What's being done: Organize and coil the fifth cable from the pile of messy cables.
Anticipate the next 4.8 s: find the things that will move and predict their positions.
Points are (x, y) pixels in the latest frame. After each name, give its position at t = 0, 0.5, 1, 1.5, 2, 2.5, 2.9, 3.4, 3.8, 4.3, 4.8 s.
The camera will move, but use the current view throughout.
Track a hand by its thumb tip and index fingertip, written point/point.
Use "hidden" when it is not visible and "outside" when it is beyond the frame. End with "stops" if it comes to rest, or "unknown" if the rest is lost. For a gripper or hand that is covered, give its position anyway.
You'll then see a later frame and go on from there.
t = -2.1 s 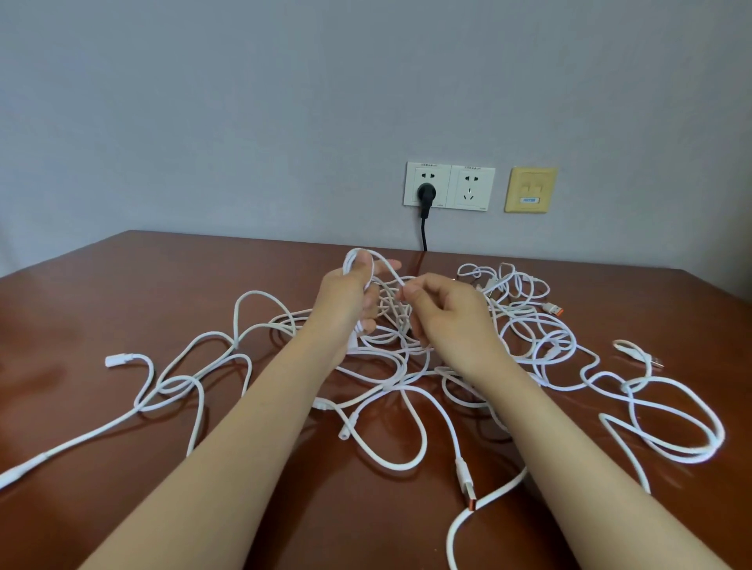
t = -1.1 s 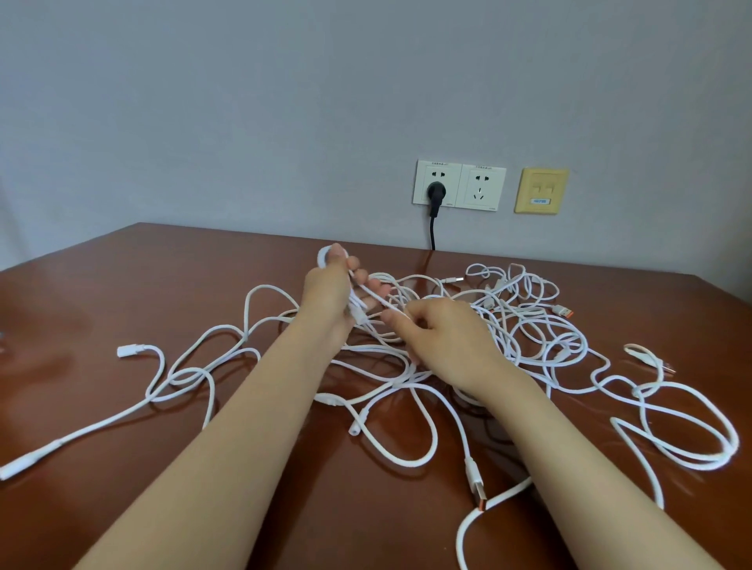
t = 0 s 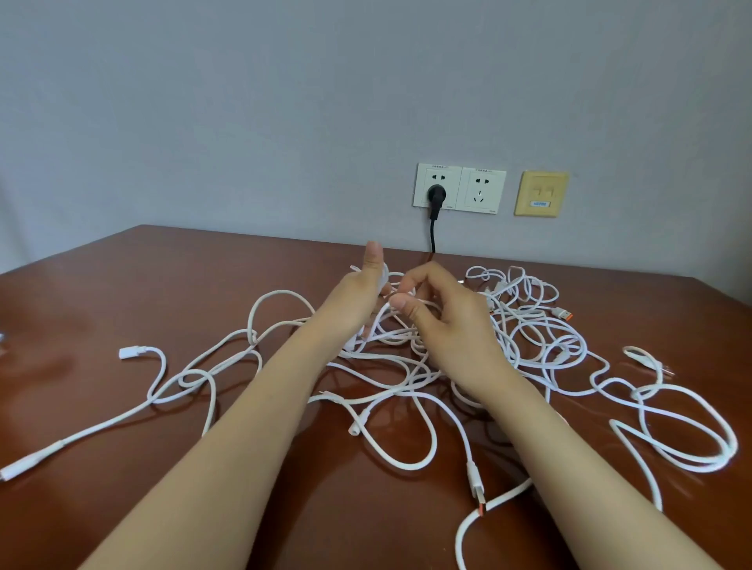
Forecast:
white charging cable (fifth): (378, 308) (408, 306) (395, 275) (388, 270) (365, 256) (322, 278) (334, 299) (391, 291) (403, 292) (392, 291) (355, 266)
left hand: (375, 232)/(399, 291) (460, 304)/(430, 325) (409, 260)/(425, 298) (397, 256)/(415, 288) (371, 240)/(388, 275) (297, 226)/(319, 235) (331, 234)/(344, 261) (391, 220)/(387, 283) (457, 308)/(426, 321) (427, 288)/(427, 320) (382, 251)/(377, 275)
right hand: (390, 294)/(398, 298) (411, 294)/(437, 281) (436, 258)/(432, 286) (405, 290)/(408, 306) (389, 298)/(386, 283) (393, 307)/(393, 307) (392, 298)/(393, 313) (391, 285)/(387, 289) (407, 288)/(431, 280) (423, 262)/(426, 288) (412, 281)/(410, 309)

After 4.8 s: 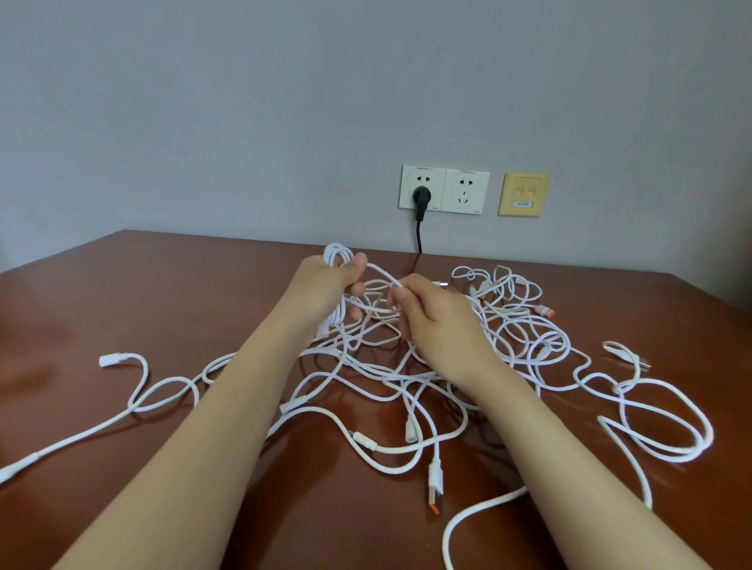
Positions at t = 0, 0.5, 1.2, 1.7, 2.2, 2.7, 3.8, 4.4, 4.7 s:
white charging cable (fifth): (338, 268) (378, 272) (364, 264) (346, 252) (317, 281) (311, 251) (359, 270) (375, 267) (366, 260)
left hand: (366, 253)/(361, 277) (408, 267)/(408, 294) (387, 253)/(388, 283) (363, 241)/(376, 267) (305, 222)/(317, 246) (331, 225)/(338, 259) (384, 257)/(380, 288) (396, 257)/(410, 279) (383, 246)/(397, 272)
right hand: (395, 282)/(394, 310) (396, 289)/(386, 310) (384, 301)/(391, 295) (383, 282)/(394, 305) (371, 291)/(410, 322) (379, 295)/(375, 310) (407, 272)/(399, 308) (398, 287)/(396, 307) (389, 290)/(384, 296)

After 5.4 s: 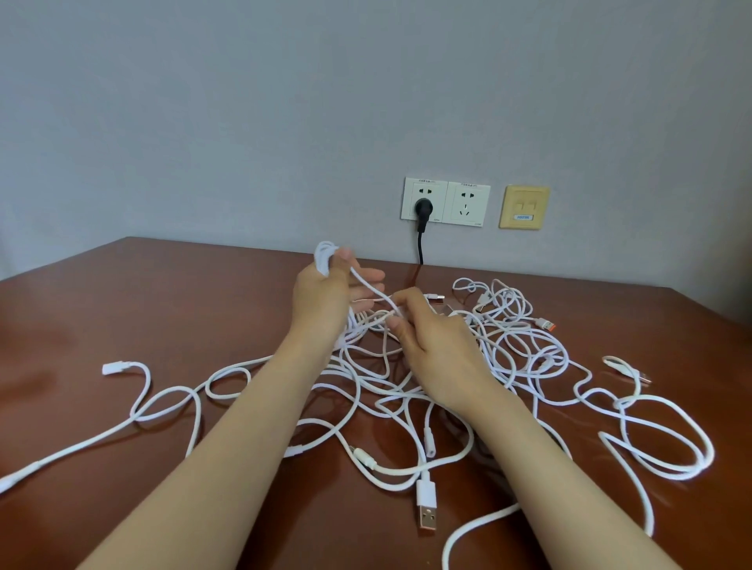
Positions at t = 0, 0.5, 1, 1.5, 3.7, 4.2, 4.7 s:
white charging cable (fifth): (328, 263) (303, 299) (374, 298) (368, 286) (388, 351) (394, 355) (400, 358)
left hand: (342, 245)/(359, 266) (291, 243)/(307, 262) (401, 245)/(394, 314) (408, 281)/(391, 309) unknown
right hand: (386, 311)/(384, 299) (378, 320)/(370, 322) (394, 290)/(384, 296) (410, 286)/(407, 263) (403, 286)/(425, 320) (406, 279)/(424, 334) (402, 289)/(429, 340)

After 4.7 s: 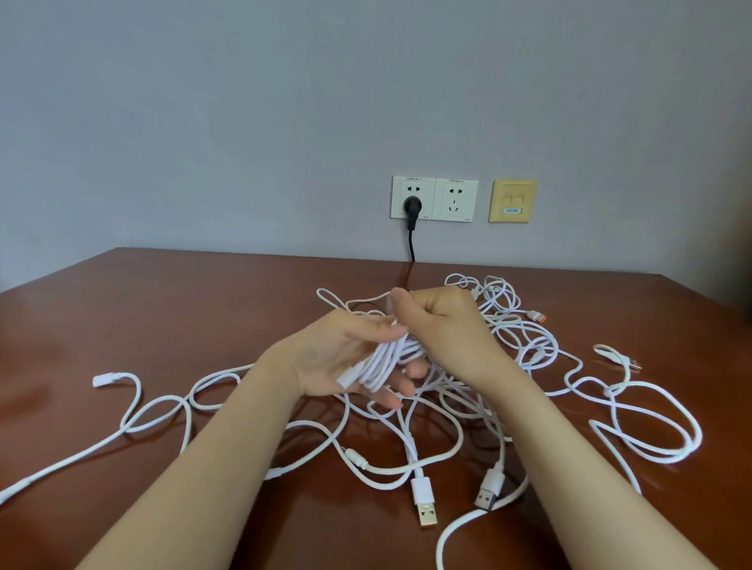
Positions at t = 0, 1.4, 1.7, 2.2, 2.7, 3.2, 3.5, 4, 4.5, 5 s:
white charging cable (fifth): (388, 356) (436, 342) (388, 296) (370, 284) (371, 293) (384, 336) (392, 341) (432, 344) (407, 299) (374, 293)
left hand: (428, 341)/(437, 354) (436, 348)/(450, 363) (389, 297)/(405, 305) (366, 277)/(379, 284) (365, 282)/(388, 287) (390, 308)/(408, 315) (394, 314)/(411, 325) (419, 336)/(433, 354) (391, 294)/(409, 284) (360, 283)/(365, 283)
right hand: (388, 287)/(417, 337) (409, 283)/(412, 297) (405, 284)/(398, 310) (371, 302)/(377, 315) (399, 326)/(383, 313) (384, 307)/(382, 315) (383, 315)/(383, 313) (414, 311)/(420, 315) (401, 302)/(404, 333) (395, 345)/(395, 325)

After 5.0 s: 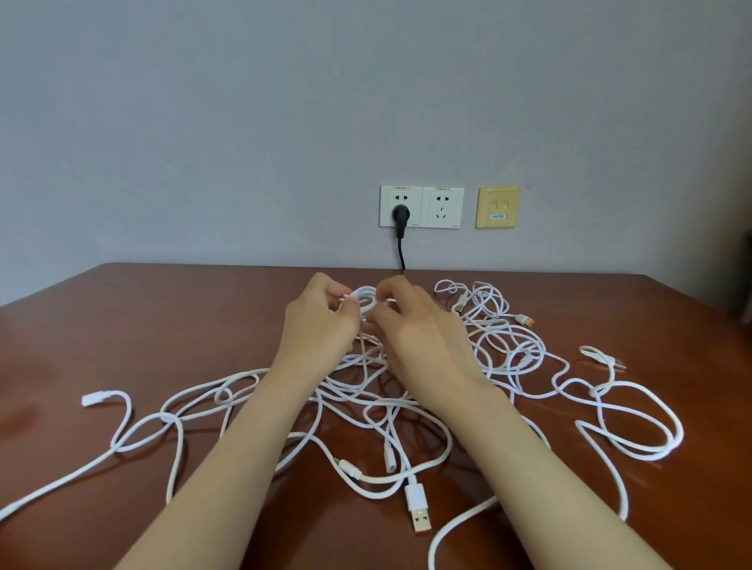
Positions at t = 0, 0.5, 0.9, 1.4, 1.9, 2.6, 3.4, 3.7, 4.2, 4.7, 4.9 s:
white charging cable (fifth): (363, 303) (390, 348) (400, 347) (376, 309) (364, 297) (361, 304) (375, 308) (384, 308) (386, 314) (380, 316) (387, 314)
left hand: (348, 293)/(353, 293) (379, 332)/(380, 333) (406, 350)/(398, 338) (372, 302)/(389, 278) (359, 265)/(379, 279) (364, 282)/(374, 296) (377, 295)/(388, 297) (382, 299)/(398, 299) (386, 292)/(401, 285) (379, 297)/(391, 284) (389, 292)/(400, 280)
right hand: (385, 353)/(384, 333) (378, 337)/(382, 333) (391, 331)/(404, 314) (385, 306)/(379, 302) (382, 294)/(373, 281) (388, 286)/(376, 287) (381, 310)/(385, 327) (388, 308)/(396, 321) (390, 291)/(379, 300) (385, 301)/(372, 287) (387, 296)/(381, 296)

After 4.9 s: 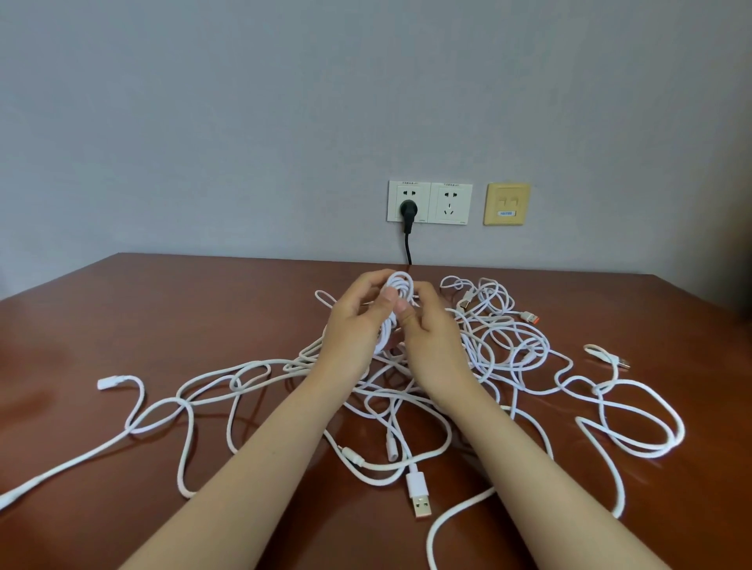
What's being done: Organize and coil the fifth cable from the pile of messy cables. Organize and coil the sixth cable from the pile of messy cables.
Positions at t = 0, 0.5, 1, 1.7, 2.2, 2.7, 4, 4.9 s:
white charging cable (fifth): (392, 308) (364, 297) (198, 301) outside outside outside outside hidden
thick off-white charging cable (sixth): (188, 404) (188, 404) (188, 404) (188, 404) (188, 404) (155, 423) (328, 312) (395, 346)
left hand: (394, 286)/(406, 275) (357, 278)/(362, 267) (165, 295)/(171, 289) outside outside (117, 451)/(106, 469) (300, 247)/(309, 260) (413, 303)/(411, 340)
right hand: (393, 291)/(387, 290) (366, 314)/(382, 282) (184, 331)/(192, 310) outside (22, 418)/outside (180, 401)/(157, 397) (350, 330)/(377, 369) (393, 305)/(412, 300)

